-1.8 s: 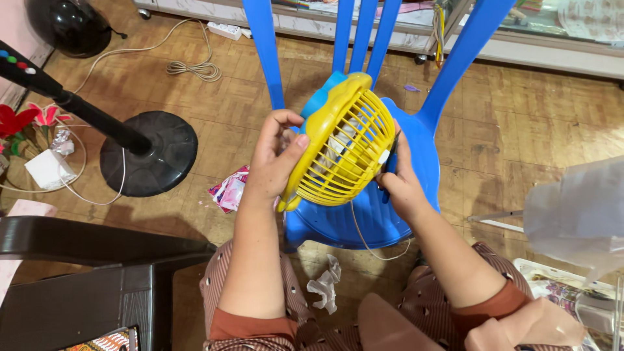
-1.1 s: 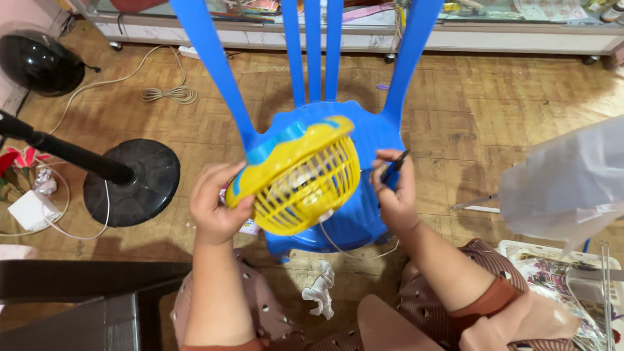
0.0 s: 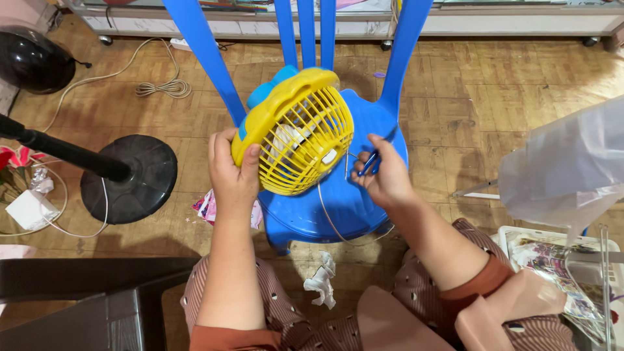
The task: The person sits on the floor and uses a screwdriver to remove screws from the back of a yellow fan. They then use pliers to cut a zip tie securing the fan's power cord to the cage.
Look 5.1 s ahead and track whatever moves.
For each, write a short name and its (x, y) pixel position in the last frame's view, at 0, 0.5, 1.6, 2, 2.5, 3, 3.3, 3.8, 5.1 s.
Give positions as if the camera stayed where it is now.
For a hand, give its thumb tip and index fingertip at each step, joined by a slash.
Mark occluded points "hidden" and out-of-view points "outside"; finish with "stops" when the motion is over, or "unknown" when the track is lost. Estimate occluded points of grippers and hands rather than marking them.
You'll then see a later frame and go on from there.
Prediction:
yellow and blue plastic fan: (291, 132) (298, 129) (301, 128) (300, 128) (301, 127) (299, 127) (301, 126) (303, 125) (328, 131)
blue-handled cutting pliers: (369, 164) (337, 195) (338, 192) (337, 191) (334, 190) (333, 192) (342, 192) (342, 188) (383, 166)
left hand: (260, 143)/(243, 133) (274, 151)/(251, 141) (282, 153)/(255, 144) (272, 161)/(247, 138) (268, 166)/(251, 138) (262, 168)/(248, 139) (268, 165)/(250, 139) (272, 166)/(252, 140) (252, 197)/(259, 142)
right hand: (374, 140)/(369, 141) (322, 205)/(334, 197) (324, 200)/(333, 197) (326, 201)/(333, 193) (324, 193)/(328, 195) (321, 197)/(324, 201) (328, 200)/(336, 199) (328, 196)/(331, 190) (380, 154)/(360, 145)

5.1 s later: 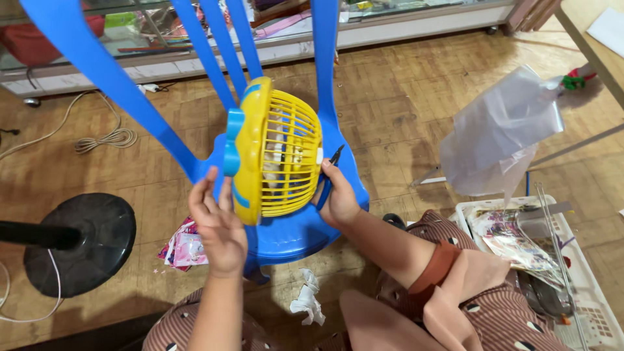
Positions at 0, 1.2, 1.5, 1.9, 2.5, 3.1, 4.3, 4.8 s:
yellow and blue plastic fan: (271, 152) (228, 201) (228, 198) (236, 192) stops
blue-handled cutting pliers: (330, 174) (298, 175) (303, 199) (302, 205) (302, 204) (307, 214) (307, 204) (304, 203)
left hand: (201, 232)/(202, 176) (177, 213)/(198, 200) (185, 222)/(201, 199) (193, 220)/(205, 192) (192, 222)/(201, 192) (199, 231)/(203, 195) (194, 225)/(197, 188) (198, 226)/(197, 189)
right hand: (324, 163)/(304, 159) (285, 197)/(299, 171) (295, 217)/(304, 197) (291, 228)/(305, 199) (290, 236)/(306, 203) (294, 239)/(314, 211) (302, 224)/(308, 203) (297, 219)/(305, 200)

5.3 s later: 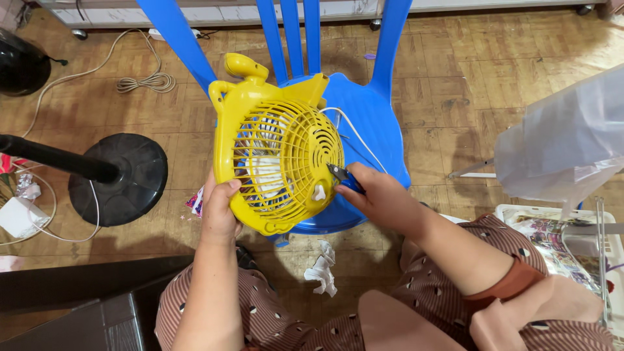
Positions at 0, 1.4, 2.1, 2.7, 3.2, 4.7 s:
blue-handled cutting pliers: (346, 178) (365, 168) (346, 174) (345, 170) (344, 166) (345, 174)
right hand: (341, 193)/(349, 185) (356, 174)/(351, 158) (338, 183)/(343, 161) (336, 178)/(343, 161) (338, 179)/(342, 158) (334, 184)/(341, 161)

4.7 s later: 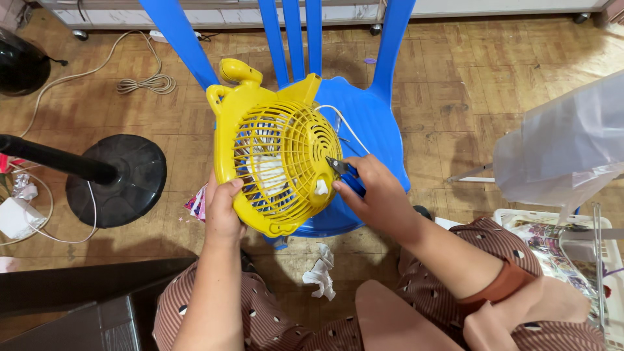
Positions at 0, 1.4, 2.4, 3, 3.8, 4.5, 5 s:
yellow and blue plastic fan: (275, 154) (281, 157) (281, 158) (284, 159) stops
blue-handled cutting pliers: (347, 175) (353, 186) (351, 184) (360, 178) (358, 179) (357, 177) (356, 173)
left hand: (236, 184)/(240, 152) (248, 192)/(246, 158) (248, 191)/(246, 158) (261, 200)/(251, 166) (260, 199)/(252, 166) (261, 199)/(253, 166) (266, 200)/(255, 168)
right hand: (336, 185)/(343, 162) (344, 195)/(353, 195) (347, 191)/(347, 204) (357, 182)/(358, 175) (352, 185)/(356, 173) (352, 183)/(358, 170) (352, 177)/(358, 179)

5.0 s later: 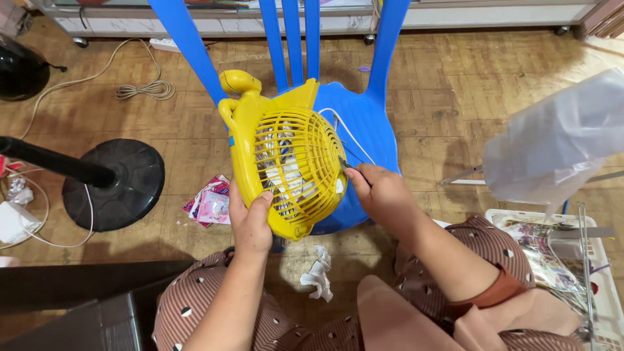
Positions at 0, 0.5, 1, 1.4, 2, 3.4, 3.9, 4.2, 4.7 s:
yellow and blue plastic fan: (286, 160) (284, 160) (294, 158) (291, 158) (291, 159) (275, 155) stops
blue-handled cutting pliers: (352, 171) (355, 176) (359, 176) (361, 183) (359, 177) (350, 180) (343, 176) stops
left hand: (267, 196)/(255, 166) (271, 199)/(258, 170) (289, 209)/(260, 173) (285, 209)/(260, 173) (285, 213)/(259, 176) (240, 194)/(237, 156) stops
right hand: (348, 174)/(354, 176) (346, 177)/(353, 172) (352, 178)/(357, 179) (351, 189)/(359, 178) (354, 181)/(361, 185) (340, 197)/(352, 174) (335, 196)/(343, 167) (336, 192)/(344, 161) (336, 190)/(345, 168)

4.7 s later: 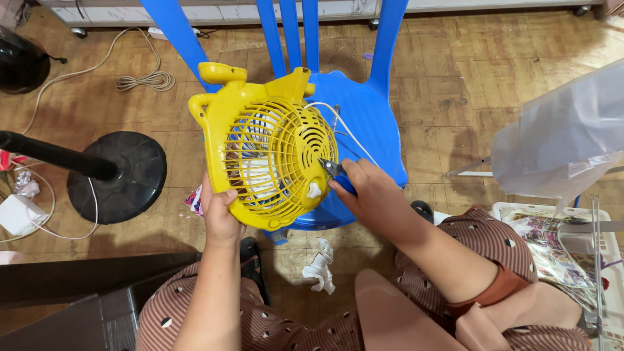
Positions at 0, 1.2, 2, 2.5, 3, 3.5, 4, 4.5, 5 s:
yellow and blue plastic fan: (269, 150) (270, 150) (268, 151) (282, 148) (290, 147) (293, 151) (291, 149) (282, 155) (273, 148)
blue-handled cutting pliers: (338, 175) (339, 172) (347, 172) (340, 166) (371, 163) (365, 161) (375, 165) (359, 172) (351, 192)
left hand: (230, 194)/(230, 154) (232, 194)/(229, 156) (228, 193)/(223, 152) (241, 176)/(244, 163) (254, 192)/(245, 160) (252, 191)/(241, 157) (245, 186)/(242, 159) (224, 162)/(225, 157) (221, 168)/(213, 158)
right hand: (333, 187)/(343, 164) (336, 183)/(342, 161) (338, 187)/(345, 163) (332, 190)/(342, 164) (354, 162)/(362, 147) (350, 163)/(354, 160) (362, 145)/(367, 126) (341, 163)/(352, 126) (336, 195)/(334, 189)

